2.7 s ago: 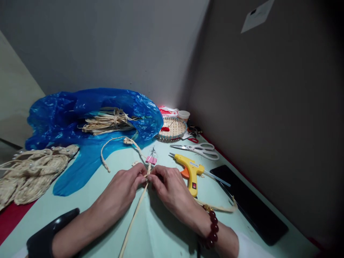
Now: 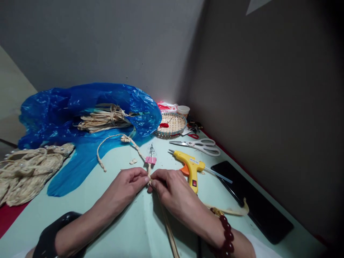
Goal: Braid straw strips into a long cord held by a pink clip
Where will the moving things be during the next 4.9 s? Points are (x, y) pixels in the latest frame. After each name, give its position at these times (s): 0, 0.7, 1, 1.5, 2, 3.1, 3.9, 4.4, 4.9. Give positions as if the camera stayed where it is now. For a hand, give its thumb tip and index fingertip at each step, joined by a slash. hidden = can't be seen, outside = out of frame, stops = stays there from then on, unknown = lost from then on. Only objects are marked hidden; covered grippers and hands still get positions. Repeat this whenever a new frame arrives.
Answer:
left hand: (153, 177)/(150, 185) (151, 179)/(143, 189) (152, 183)/(146, 189) (151, 182)/(149, 186) (149, 185)/(147, 188) (149, 193)/(151, 206) (152, 182)/(153, 180) (150, 181)/(144, 195) (151, 185)/(143, 198)
right hand: (156, 181)/(152, 193) (153, 198)/(145, 197) (146, 206)/(141, 206) (155, 178)/(149, 175) (151, 182)/(150, 193) (151, 183)/(149, 191) (149, 183)/(149, 188) (152, 183)/(151, 193) (156, 193)/(156, 198)

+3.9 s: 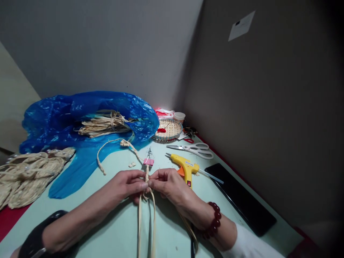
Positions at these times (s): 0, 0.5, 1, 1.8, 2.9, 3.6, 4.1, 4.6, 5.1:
left hand: (151, 181)/(152, 181) (148, 182)/(143, 195) (150, 185)/(142, 197) (149, 186)/(145, 194) (149, 194)/(145, 213) (142, 214)/(151, 207) (152, 181)/(150, 189) (152, 188)/(147, 191) (149, 190)/(140, 199)
right hand: (148, 183)/(148, 187) (151, 183)/(149, 192) (154, 192)/(154, 197) (153, 177)/(150, 180) (153, 189)/(161, 200) (144, 189)/(150, 198) (148, 185)/(144, 192) (152, 188)/(151, 200) (149, 214)/(143, 212)

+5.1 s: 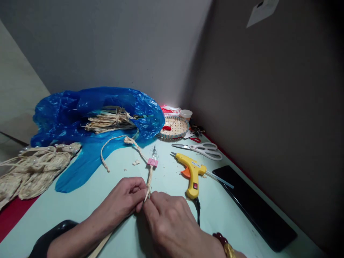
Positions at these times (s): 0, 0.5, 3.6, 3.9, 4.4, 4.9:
right hand: (151, 216)/(145, 214) (151, 193)/(148, 193) unknown

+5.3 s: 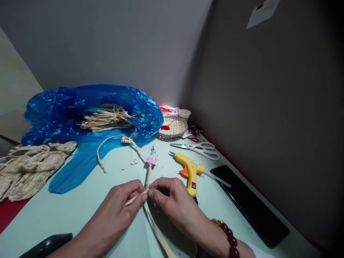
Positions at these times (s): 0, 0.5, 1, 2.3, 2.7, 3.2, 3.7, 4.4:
braided straw cord with loose strips: (148, 179) (148, 180) (147, 181) (148, 186) stops
left hand: (150, 194)/(142, 205) (150, 209)/(150, 221) unknown
right hand: (151, 192)/(147, 202) (156, 196)/(167, 207) (151, 197)/(146, 209) (153, 199)/(151, 210) (158, 203)/(156, 216) (154, 233)/(145, 225) (150, 201)/(146, 207) (154, 197)/(155, 206)

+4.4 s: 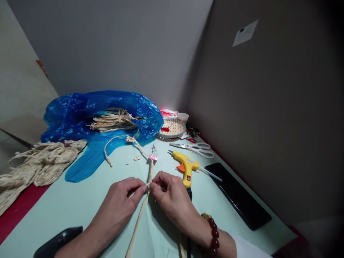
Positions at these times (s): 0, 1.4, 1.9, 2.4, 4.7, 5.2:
left hand: (148, 185)/(148, 196) (154, 189)/(152, 189) (155, 184)/(150, 196) (151, 186)/(144, 197) (154, 212)/(151, 220) (154, 186)/(151, 192)
right hand: (154, 185)/(155, 192) (151, 187)/(150, 188) (154, 188)/(154, 185) (155, 204)/(154, 208) (152, 193)/(151, 202) (153, 189)/(149, 198)

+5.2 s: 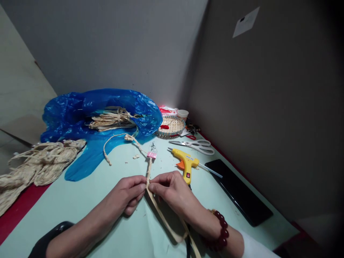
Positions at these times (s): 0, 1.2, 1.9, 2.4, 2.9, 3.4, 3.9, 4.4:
left hand: (152, 184)/(150, 190) (150, 187)/(145, 194) (150, 188)/(146, 185) (147, 190)/(143, 186) (141, 196)/(140, 207) (140, 220)/(152, 207) (147, 189)/(144, 191) (149, 185)/(145, 198)
right hand: (151, 187)/(148, 196) (145, 213)/(143, 215) (142, 196)/(146, 197) (147, 189)/(147, 200) (150, 189)/(150, 197) (149, 191)/(144, 203) (147, 191)/(144, 194) (148, 194)/(150, 195)

